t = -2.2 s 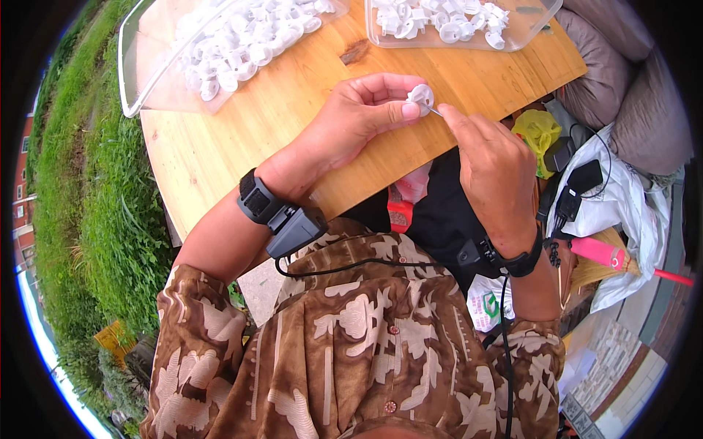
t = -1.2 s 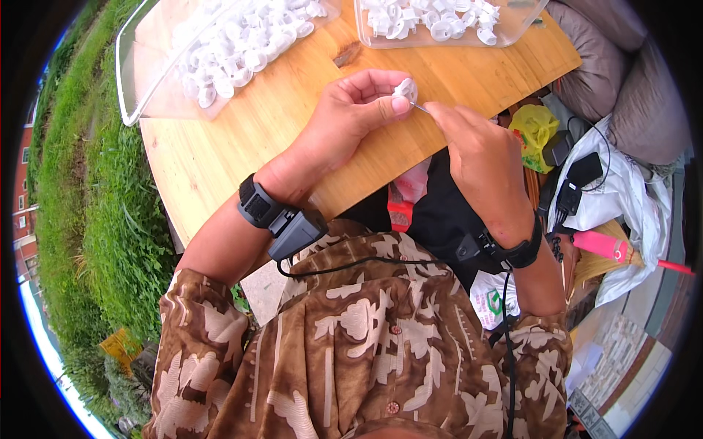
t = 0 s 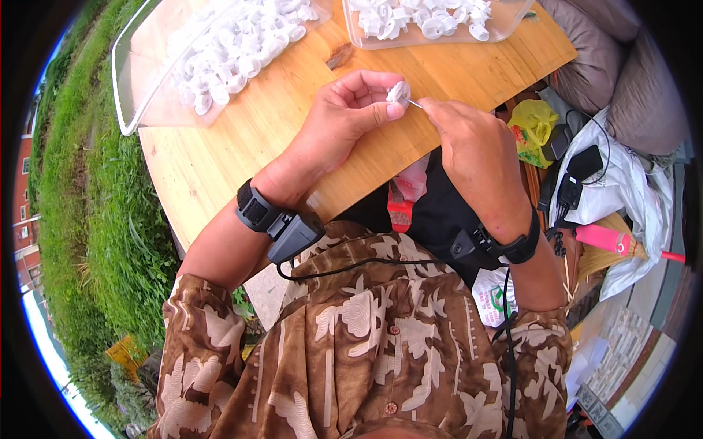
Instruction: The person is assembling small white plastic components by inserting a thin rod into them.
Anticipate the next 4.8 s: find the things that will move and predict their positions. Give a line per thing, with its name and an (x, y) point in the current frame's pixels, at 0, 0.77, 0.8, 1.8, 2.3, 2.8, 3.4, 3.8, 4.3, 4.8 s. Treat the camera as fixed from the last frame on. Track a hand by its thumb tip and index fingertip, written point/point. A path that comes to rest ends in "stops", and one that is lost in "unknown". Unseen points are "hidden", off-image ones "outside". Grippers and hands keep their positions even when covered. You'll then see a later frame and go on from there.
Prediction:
thin metal rod: (415, 103) (425, 100) (428, 104) outside (410, 37) (402, 59) (426, 61) (407, 70) (562, 69) (497, 72)
small white plastic component: (399, 93) (414, 108) (415, 110) hidden hidden hidden hidden hidden hidden hidden
small white plastic component: hidden hidden hidden hidden (388, 39) (387, 68) (395, 93) (381, 100) (372, 82) (373, 72)
small clear plastic tub of white parts: (435, 16) (435, 16) (435, 16) (435, 16) outside (437, 1) stops
left hand: (398, 107)/(400, 83) (394, 98)/(407, 83) (395, 99)/(409, 84) (402, 107)/(412, 89) (396, 93)/(390, 57) (375, 73)/(379, 49) (374, 89)/(386, 73) (378, 91)/(395, 74) (353, 79)/(367, 68) (356, 75)/(367, 60)
right hand: (448, 124)/(433, 104) (429, 121)/(417, 77) (427, 122)/(413, 78) outside (404, 44)/(404, 27) (403, 80)/(385, 51) (408, 97)/(395, 81) (395, 103)/(389, 90) (485, 84)/(395, 119) (679, 194)/(555, 104)

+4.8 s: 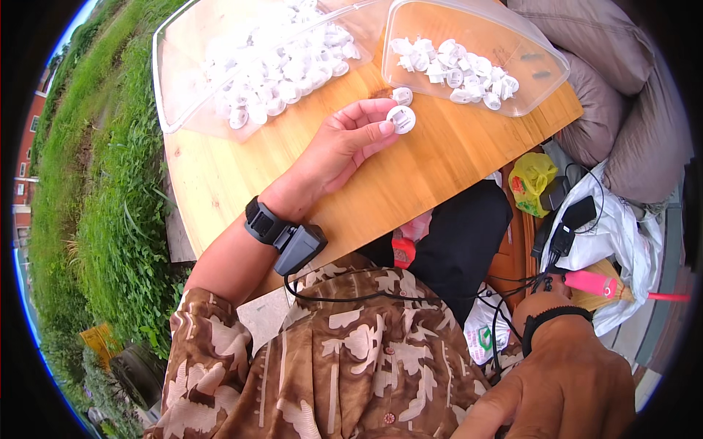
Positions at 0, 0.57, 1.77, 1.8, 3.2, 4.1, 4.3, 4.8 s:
thin metal rod: (513, 141) (487, 134) (458, 133) (461, 139) (438, 141) (421, 139) stops
small white plastic component: (401, 120) (411, 128) (412, 137) stops
left hand: (386, 120)/(397, 107) (391, 132)/(400, 114) (397, 134)/(407, 123) (398, 135)/(408, 125) (402, 144)/(408, 128) (408, 151)/(410, 130) stops
right hand: (627, 246)/(553, 211) (438, 150)/(438, 114) (441, 151)/(451, 119) (437, 154)/(445, 121) (448, 162)/(437, 137) (451, 166)/(431, 138) stops

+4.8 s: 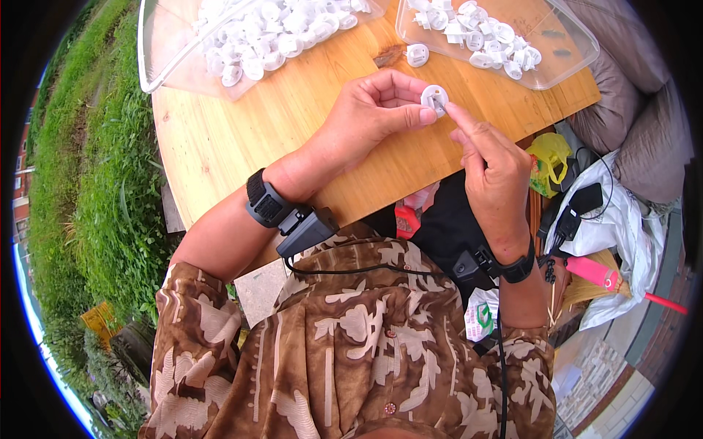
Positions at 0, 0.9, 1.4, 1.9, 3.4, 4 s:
thin metal rod: (442, 103) (444, 103) (444, 106) (447, 106) (441, 113) (469, 95)
small white plastic component: (434, 101) (435, 102) (436, 107) (439, 106) (439, 111) (445, 118)
left hand: (430, 113)/(432, 94) (430, 113)/(433, 95) (429, 118)/(433, 103) (430, 117)/(435, 102) (431, 123)/(435, 106) (438, 127)/(445, 112)
right hand: (474, 137)/(454, 103) (473, 141)/(454, 102) (478, 143)/(456, 106) (475, 141)/(457, 107) (482, 150)/(457, 117) (457, 117)/(453, 120)

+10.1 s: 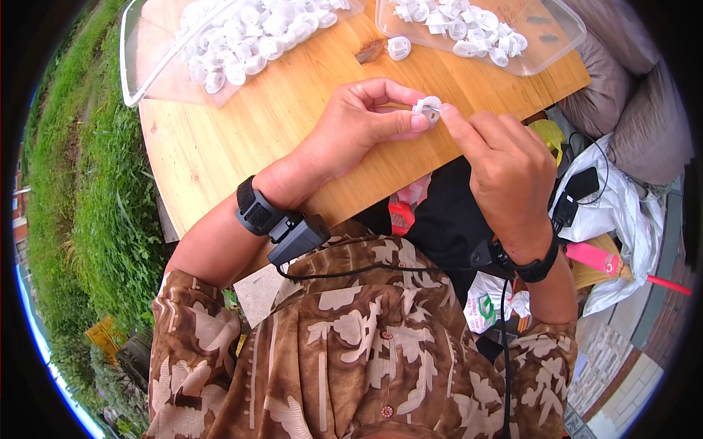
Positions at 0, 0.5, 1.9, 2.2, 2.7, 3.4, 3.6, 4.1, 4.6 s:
small white plastic component: (427, 110) (427, 107) (426, 111) (426, 115) (421, 94) (419, 95) stops
left hand: (419, 118)/(423, 106) (420, 119)/(422, 104) (418, 123)/(422, 108) (419, 125)/(421, 111) (415, 105)/(415, 81) (417, 113)/(419, 85) stops
right hand: (480, 141)/(450, 110) (489, 137)/(468, 110) (483, 139)/(452, 111) (475, 141)/(447, 114) (486, 136)/(459, 106) (479, 136)/(447, 105) unknown

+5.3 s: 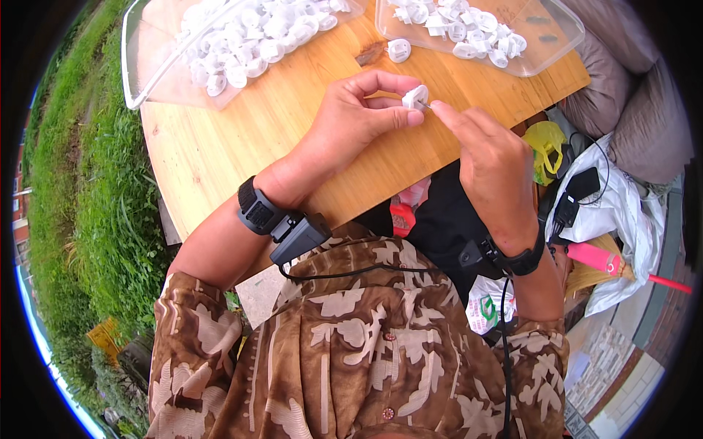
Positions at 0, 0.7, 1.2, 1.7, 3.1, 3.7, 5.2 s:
right hand: (469, 139)/(444, 108) (467, 132)/(444, 110) (467, 126)/(439, 103) (461, 132)/(437, 113) (474, 135)/(463, 111) (471, 131)/(462, 112) (456, 137)/(444, 106)

